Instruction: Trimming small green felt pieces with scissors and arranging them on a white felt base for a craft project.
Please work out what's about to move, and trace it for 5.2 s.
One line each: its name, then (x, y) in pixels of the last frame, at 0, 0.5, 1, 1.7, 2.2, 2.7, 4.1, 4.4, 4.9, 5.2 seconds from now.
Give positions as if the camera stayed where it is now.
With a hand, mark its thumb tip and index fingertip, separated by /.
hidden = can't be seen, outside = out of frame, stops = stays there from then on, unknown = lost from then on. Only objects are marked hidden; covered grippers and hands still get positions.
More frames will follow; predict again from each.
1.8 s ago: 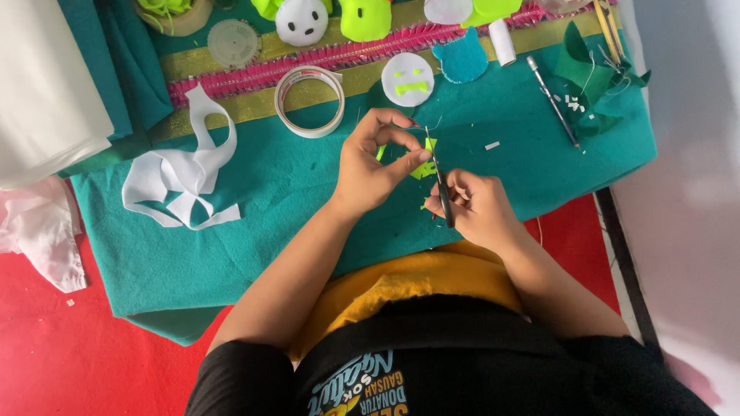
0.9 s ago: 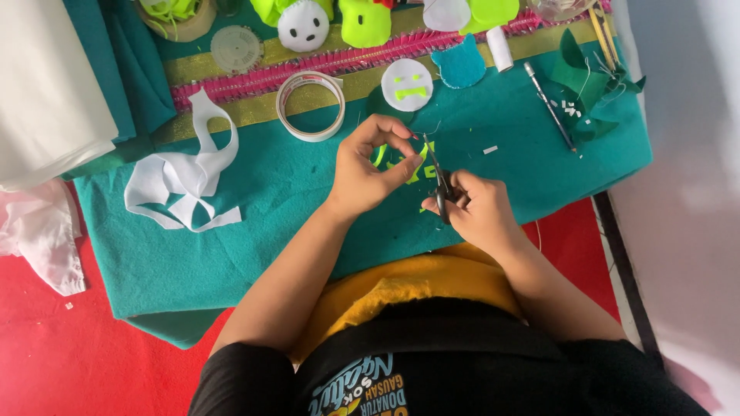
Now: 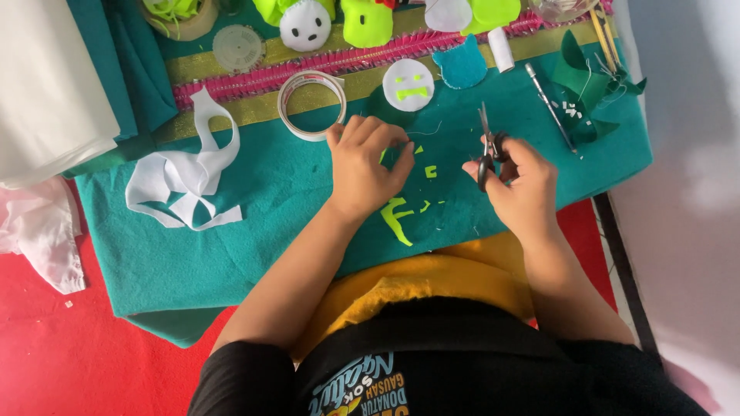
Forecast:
black-handled scissors: (489, 150) (499, 154) (505, 153) stops
left hand: (409, 140)/(405, 142) (414, 150)/(409, 146) (418, 141)/(411, 148) (397, 132)/(397, 127) (397, 135)/(397, 132) (399, 137)/(398, 133) (398, 141)/(395, 135) (399, 140)/(396, 136) (404, 142)/(397, 90) (406, 140)/(396, 95)
right hand: (462, 163)/(483, 148) (509, 180)/(519, 140) (452, 154)/(454, 145) (429, 104)/(428, 100) (427, 88)/(438, 82) (422, 109)/(421, 100) (422, 100)/(419, 93) (419, 100)/(423, 97) stops

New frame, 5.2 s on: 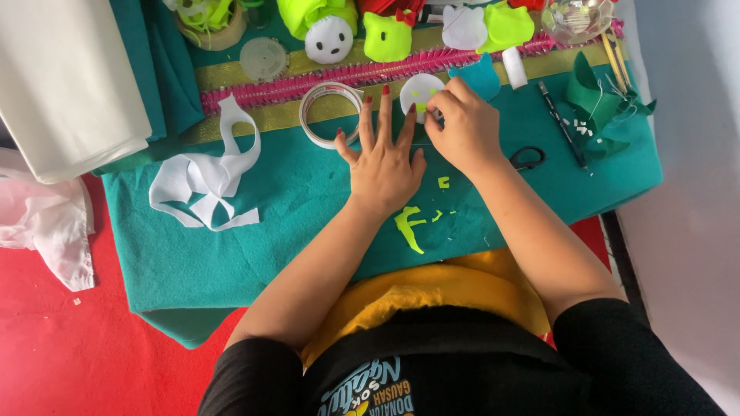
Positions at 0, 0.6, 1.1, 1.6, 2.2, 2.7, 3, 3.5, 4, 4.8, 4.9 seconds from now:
black-handled scissors: (520, 161) (520, 161) (520, 161) (520, 161) (520, 161) (520, 161) (520, 161) (522, 176) (538, 148) (515, 133) (514, 134)
left hand: (418, 150)/(411, 106) (415, 151)/(412, 113) (417, 151)/(412, 113) (417, 151)/(411, 105) (417, 153)/(412, 111) (414, 146)/(411, 107) (428, 154)/(423, 151) (394, 143)/(387, 131) (419, 213)/(400, 196) (419, 213)/(401, 204) (419, 213)/(401, 204)
right hand: (433, 112)/(436, 110) (428, 111)/(430, 111) (429, 111)/(427, 115) (459, 103)/(442, 98) (445, 110)/(430, 111) (469, 94)/(449, 84) (525, 141)/(525, 126) (523, 199)/(530, 180) (523, 183)/(533, 163) (506, 144)/(482, 147) (506, 144)/(483, 147)

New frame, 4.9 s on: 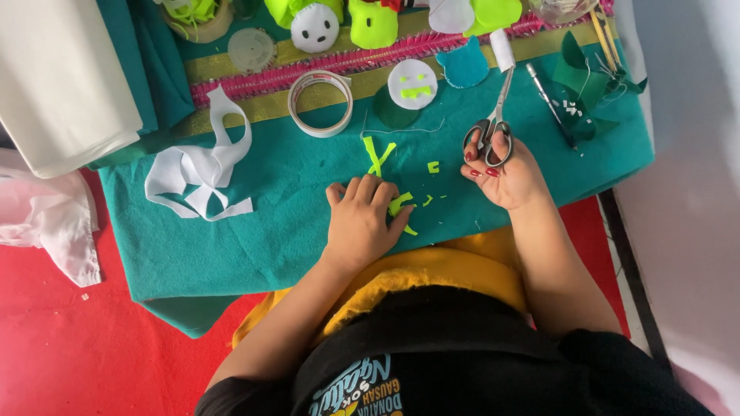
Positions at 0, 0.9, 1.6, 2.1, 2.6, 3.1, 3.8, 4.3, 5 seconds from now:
black-handled scissors: (494, 122) (478, 136) (437, 134) (433, 133) (430, 135) (427, 135) (425, 136) (423, 136) (457, 153)
left hand: (410, 204)/(392, 195) (407, 200)/(392, 193) (418, 159)/(401, 114) (421, 149)/(398, 108) (396, 106)/(389, 100) (396, 93)/(399, 103) (363, 83)/(365, 88) (368, 101)/(368, 101) (365, 95)/(365, 94)
right hand: (498, 131)/(474, 135) (477, 141)/(465, 148) (435, 139)/(460, 161) (433, 137)/(452, 157) (434, 137)/(450, 156) (443, 135)/(449, 152) (431, 139)/(455, 155) (433, 142)/(454, 156) (487, 165)/(500, 135)

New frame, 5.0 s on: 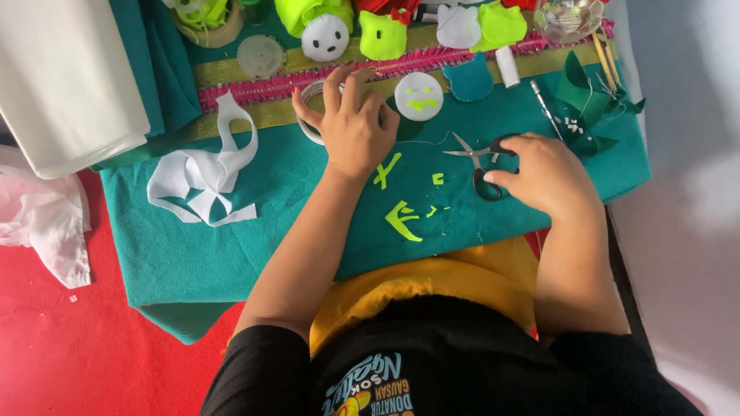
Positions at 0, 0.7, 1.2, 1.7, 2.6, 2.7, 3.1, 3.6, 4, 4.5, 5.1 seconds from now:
black-handled scissors: (481, 157) (471, 134) stops
white felt circle with green face: (419, 96) (419, 97) (422, 92) (440, 98) (416, 165) stops
left hand: (377, 102)/(377, 101) (379, 101)/(376, 99) (377, 98)/(374, 97) (379, 103)/(374, 100) (378, 105)/(376, 96) (380, 105)/(376, 97) (386, 95)/(383, 87) (429, 209)/(423, 192) (402, 211)/(407, 211) (407, 208)/(403, 212) (393, 211)/(396, 209)
right hand: (493, 175)/(506, 146) (446, 85)/(446, 86) (447, 81)/(450, 82) (465, 90)/(466, 91) (439, 153)/(439, 153) (437, 154)/(437, 152) (449, 174)/(452, 168) (448, 183)/(453, 183) (447, 183)/(448, 183) (443, 185)/(443, 184) (395, 216)/(398, 217)

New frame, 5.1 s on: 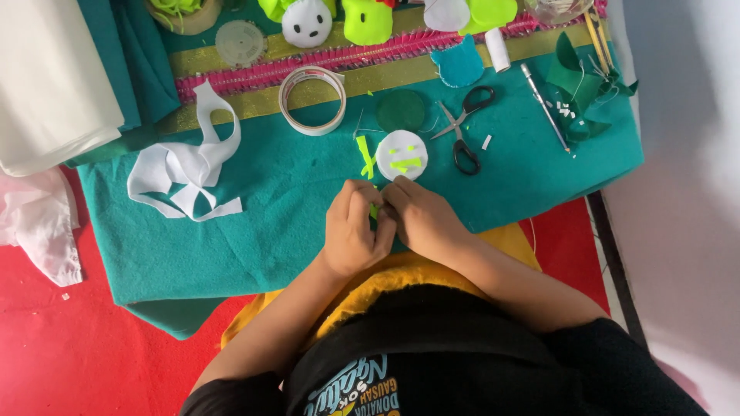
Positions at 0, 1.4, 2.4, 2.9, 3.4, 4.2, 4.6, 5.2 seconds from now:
left hand: (382, 203)/(384, 202) (379, 203)/(394, 169) (380, 203)/(390, 169) (379, 200)/(392, 178) (379, 200)/(391, 178) (359, 201)/(363, 191) (357, 200)/(364, 192) (363, 196)/(365, 192)
right hand: (386, 207)/(389, 208) (411, 172)/(406, 177) (413, 177)/(417, 175) (406, 172)/(411, 177) (408, 171)/(416, 173) (425, 170)/(404, 177) (421, 173)/(399, 178) (432, 172)/(402, 174)

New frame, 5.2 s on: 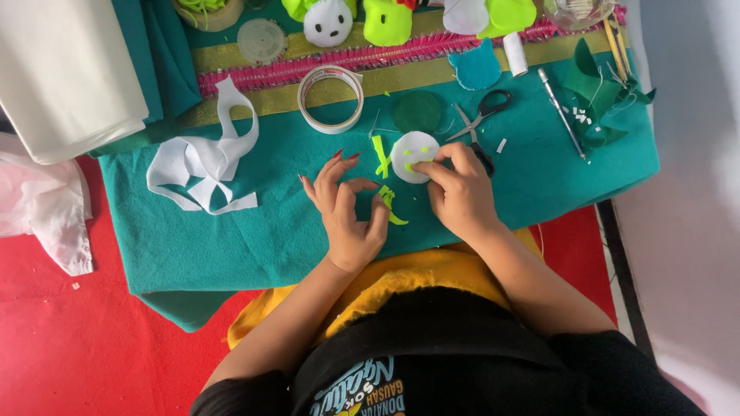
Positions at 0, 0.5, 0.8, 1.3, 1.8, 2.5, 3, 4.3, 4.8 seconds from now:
tiny neon green felt piece: (387, 94) (387, 94) (387, 94) (387, 88) (411, 100) (425, 162) (419, 165) hidden hidden
left hand: (374, 193)/(377, 189) (330, 179)/(330, 176) (360, 175)/(367, 182) (391, 193)/(386, 187) (391, 193)/(385, 188) (392, 188)/(388, 191) (394, 188)/(388, 190) (382, 188)/(380, 190) (371, 182)/(372, 181)
right hand: (443, 171)/(413, 172) (487, 134)/(481, 147) (502, 127)/(501, 132) (393, 90)/(397, 86) (418, 102)/(422, 99) (430, 160)/(432, 163) (423, 165)/(427, 166) (427, 167)/(435, 173) (426, 203)/(431, 208)

